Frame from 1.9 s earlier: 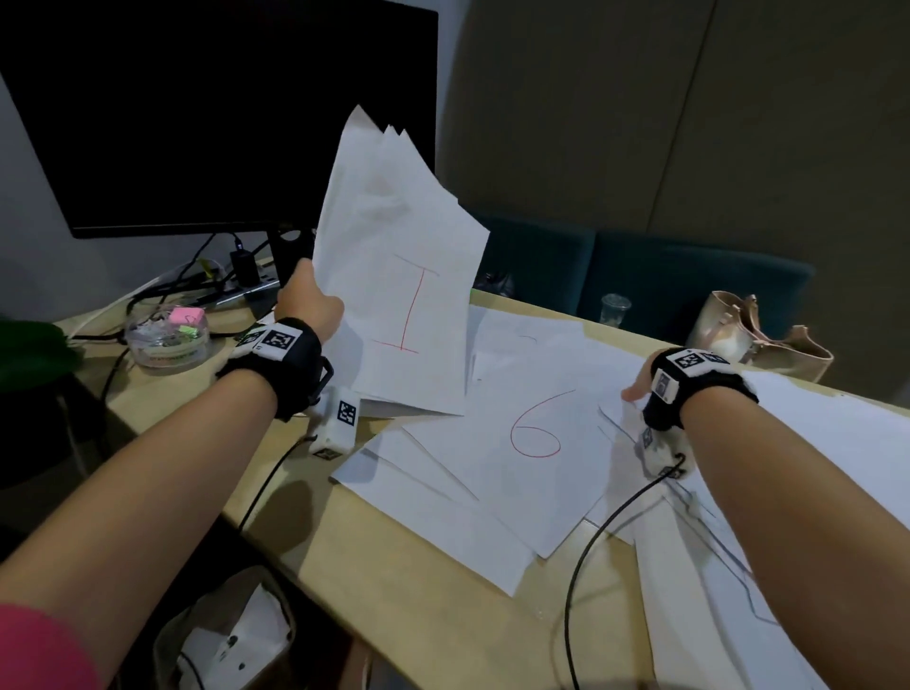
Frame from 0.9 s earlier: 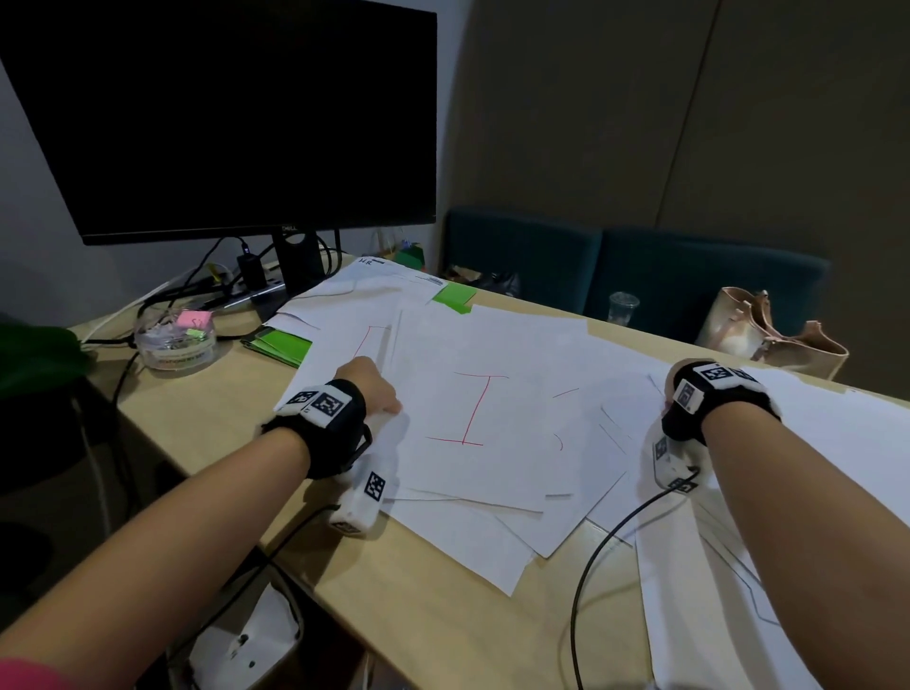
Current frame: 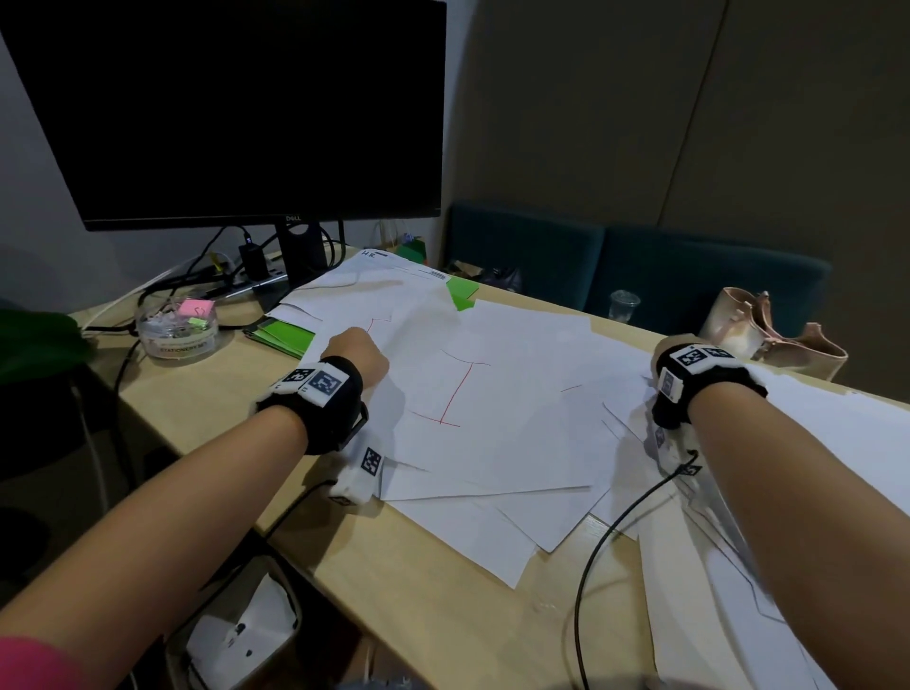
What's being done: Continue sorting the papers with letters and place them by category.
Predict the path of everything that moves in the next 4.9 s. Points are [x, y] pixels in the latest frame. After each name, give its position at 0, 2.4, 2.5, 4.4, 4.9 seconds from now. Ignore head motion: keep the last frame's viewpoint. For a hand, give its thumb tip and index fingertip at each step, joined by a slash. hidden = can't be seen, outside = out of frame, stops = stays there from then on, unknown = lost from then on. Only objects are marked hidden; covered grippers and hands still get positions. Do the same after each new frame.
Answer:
white sheet with red letter I: [456, 393] [470, 376] [474, 375] [510, 347] [554, 298]
left hand: [372, 364]/[368, 360] [390, 383]/[392, 390] [396, 387]/[397, 393] [409, 367]/[391, 363] unknown
right hand: [657, 376]/[664, 372] [540, 347]/[548, 363] [527, 360]/[546, 373] [576, 335]/[567, 342] [608, 319]/[604, 320]

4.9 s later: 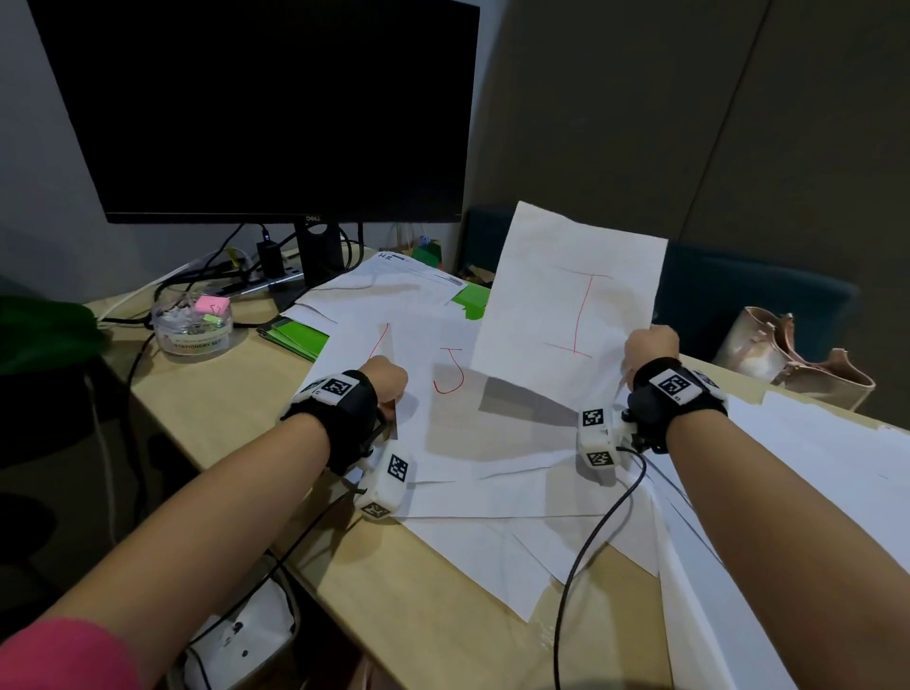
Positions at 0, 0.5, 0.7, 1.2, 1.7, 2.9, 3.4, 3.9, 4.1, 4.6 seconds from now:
white sheet with red letter I: [580, 313] [539, 354] [515, 375] [475, 352] [524, 386] [558, 400] [591, 431] stops
right hand: [635, 338]/[629, 338] [601, 359]/[600, 365] [583, 375]/[581, 396] [496, 320]/[513, 343] [545, 359]/[544, 351] [552, 377]/[543, 387] [564, 348]/[569, 370] [657, 465]/[708, 449] [656, 462]/[710, 450] [684, 452]/[697, 437]

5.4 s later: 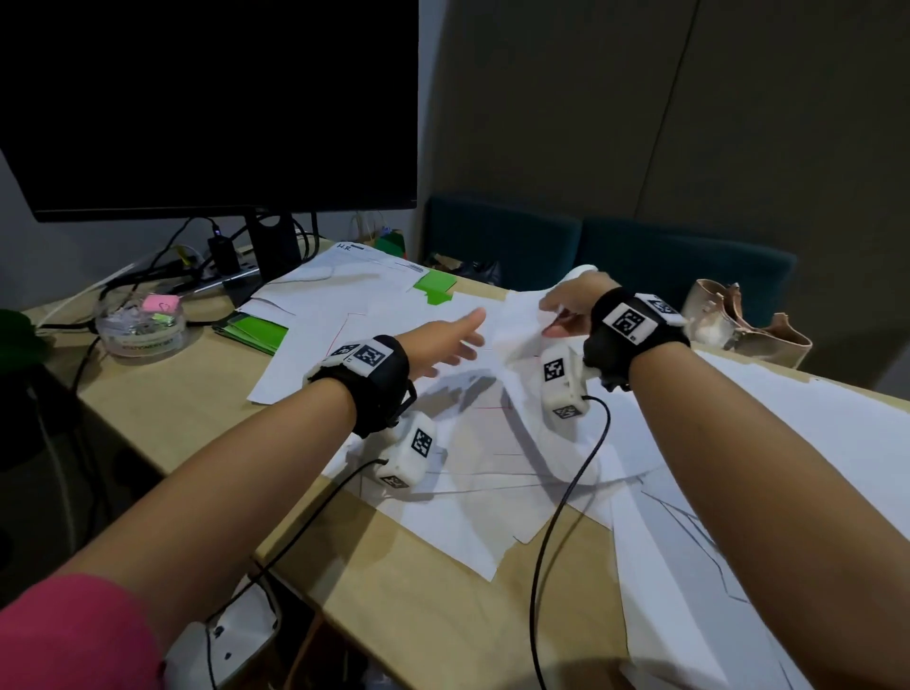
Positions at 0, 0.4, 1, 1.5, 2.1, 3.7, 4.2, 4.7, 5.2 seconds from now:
stack of lettered white papers: [476, 441] [476, 441] [476, 441] [476, 441] [476, 441] [476, 441] [476, 441] [430, 398] [438, 387]
white sheet with red letter F: [533, 356] [475, 354] [454, 363] [449, 376] [448, 376] [467, 381] [494, 374] hidden hidden
white sheet with red letter D: [324, 344] [324, 344] [324, 344] [329, 347] [333, 310] [398, 339] [417, 362] [420, 365] [426, 366]
left hand: [484, 312]/[487, 349] [440, 336]/[449, 318] [400, 336]/[391, 350] [302, 365]/[283, 362] [289, 324]/[284, 320] [333, 355]/[333, 363] [350, 398]/[338, 379] [354, 374]/[340, 375] [359, 383]/[351, 380]
right hand: [547, 310]/[556, 310] [491, 264]/[511, 291] [517, 347]/[521, 334] [519, 367]/[523, 374] [527, 361]/[527, 365] [548, 363]/[543, 368] [548, 364]/[541, 371] [546, 365]/[540, 372] [528, 355]/[532, 352]

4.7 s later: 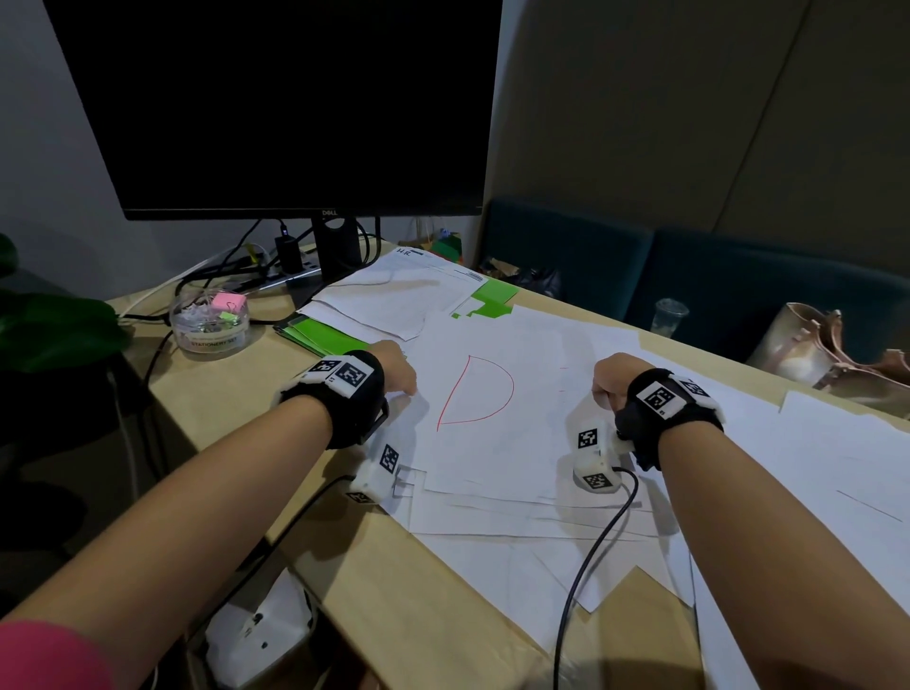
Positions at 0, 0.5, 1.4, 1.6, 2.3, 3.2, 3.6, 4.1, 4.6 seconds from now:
stack of lettered white papers: [498, 441] [503, 422] [536, 320] [543, 396] [523, 443] stops
white sheet with red letter D: [486, 398] [494, 401] [537, 320] [540, 393] [543, 418] stops
white sheet with red letter Z: hidden hidden hidden hidden hidden [780, 556] [676, 329] [505, 289] [543, 293]
left hand: [409, 390]/[394, 389] [413, 400]/[405, 395] [467, 328]/[465, 311] [466, 367]/[443, 348] [540, 451]/[516, 401] [537, 456]/[517, 399] [540, 451]/[517, 403] [504, 340]/[480, 330] [468, 314]/[462, 302]
right hand: [616, 396]/[610, 404] [595, 383]/[602, 381] [609, 310]/[605, 295] [605, 365]/[608, 356] [695, 438]/[710, 435] [676, 459]/[684, 446] [655, 333]/[662, 336] [568, 278]/[586, 280] [625, 268]/[624, 267]

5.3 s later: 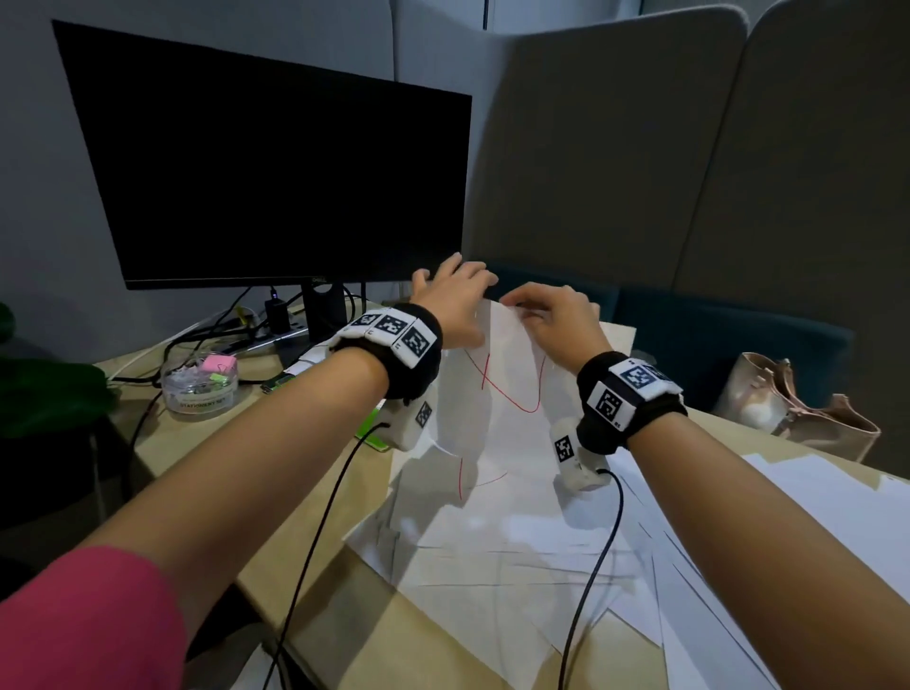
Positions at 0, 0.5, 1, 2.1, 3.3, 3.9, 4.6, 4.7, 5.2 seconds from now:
stack of lettered white papers: [491, 491] [491, 491] [491, 491] [479, 475] [354, 252] [293, 213] [340, 344] [360, 372] [391, 439]
white sheet with red letter D: [486, 477] [486, 477] [486, 477] [462, 449] [345, 248] [284, 213] [335, 341] [350, 369] [384, 434]
white sheet with red letter Z: [505, 377] [488, 293] [464, 340] [530, 429] [522, 375] [436, 378] [386, 491] [386, 491] hidden
left hand: [481, 334]/[494, 276] [445, 259]/[451, 257] [431, 340]/[432, 336] [450, 452]/[435, 430] [309, 248]/[305, 216] [246, 226]/[230, 174] [289, 347]/[293, 333] [307, 376]/[302, 369] [359, 455]/[330, 449]
right hand: [523, 308]/[495, 303] [570, 303]/[636, 270] [518, 352]/[535, 370] [601, 443]/[598, 442] [586, 388]/[586, 375] [493, 390]/[491, 387] [515, 396]/[509, 401] [544, 396]/[539, 402] [507, 438]/[508, 446]

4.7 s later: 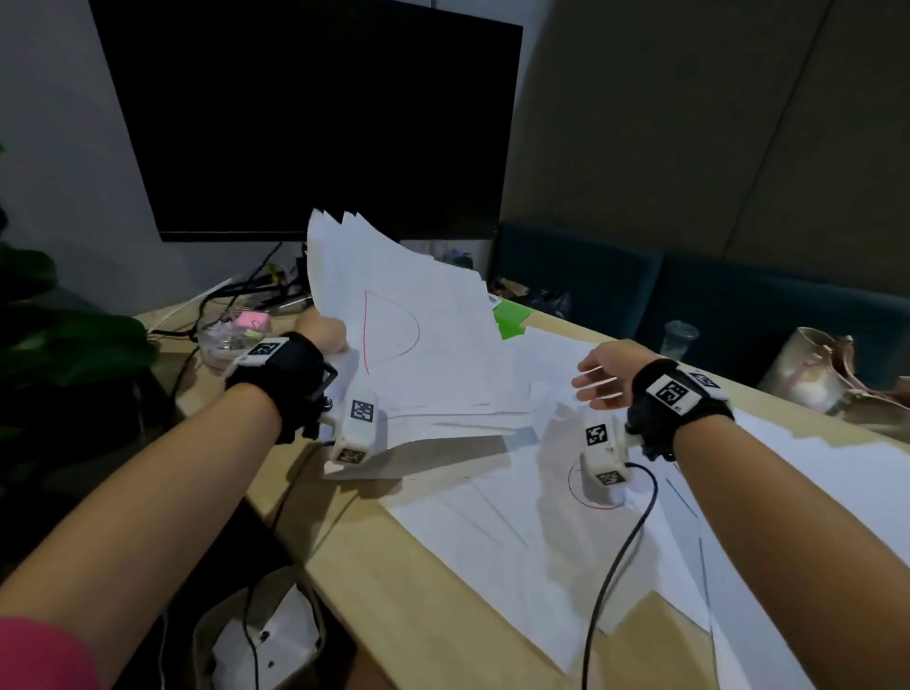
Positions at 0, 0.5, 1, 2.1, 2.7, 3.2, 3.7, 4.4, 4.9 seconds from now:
stack of lettered white papers: [409, 334] [438, 407] [461, 424] stops
white sheet with red letter D: [398, 330] [430, 402] [454, 419] stops
white sheet with red letter U: hidden hidden hidden [789, 515] [708, 477] [676, 451] [655, 432] [646, 425] [598, 413]
loose spread of white papers: [810, 519] [810, 519] [810, 519] outside [768, 649] [722, 622] [710, 613] [708, 610] [710, 588]
white sheet with red 6: [590, 491] [590, 491] [590, 491] [590, 491] [566, 443] [541, 416] [532, 413] hidden hidden
left hand: [341, 336]/[336, 328] [393, 418]/[364, 409] [400, 395]/[357, 327] outside/[825, 680] [631, 644]/[698, 530] [595, 599]/[650, 487] [591, 598]/[637, 483] [593, 605]/[626, 481] [597, 606]/[643, 477]
right hand: [589, 366]/[584, 372] [547, 409]/[549, 416] [566, 407]/[571, 413] [792, 496]/[835, 497] [720, 465]/[749, 479] [797, 490]/[791, 457] [729, 436]/[760, 445] [806, 500]/[811, 493] [692, 419]/[727, 443]

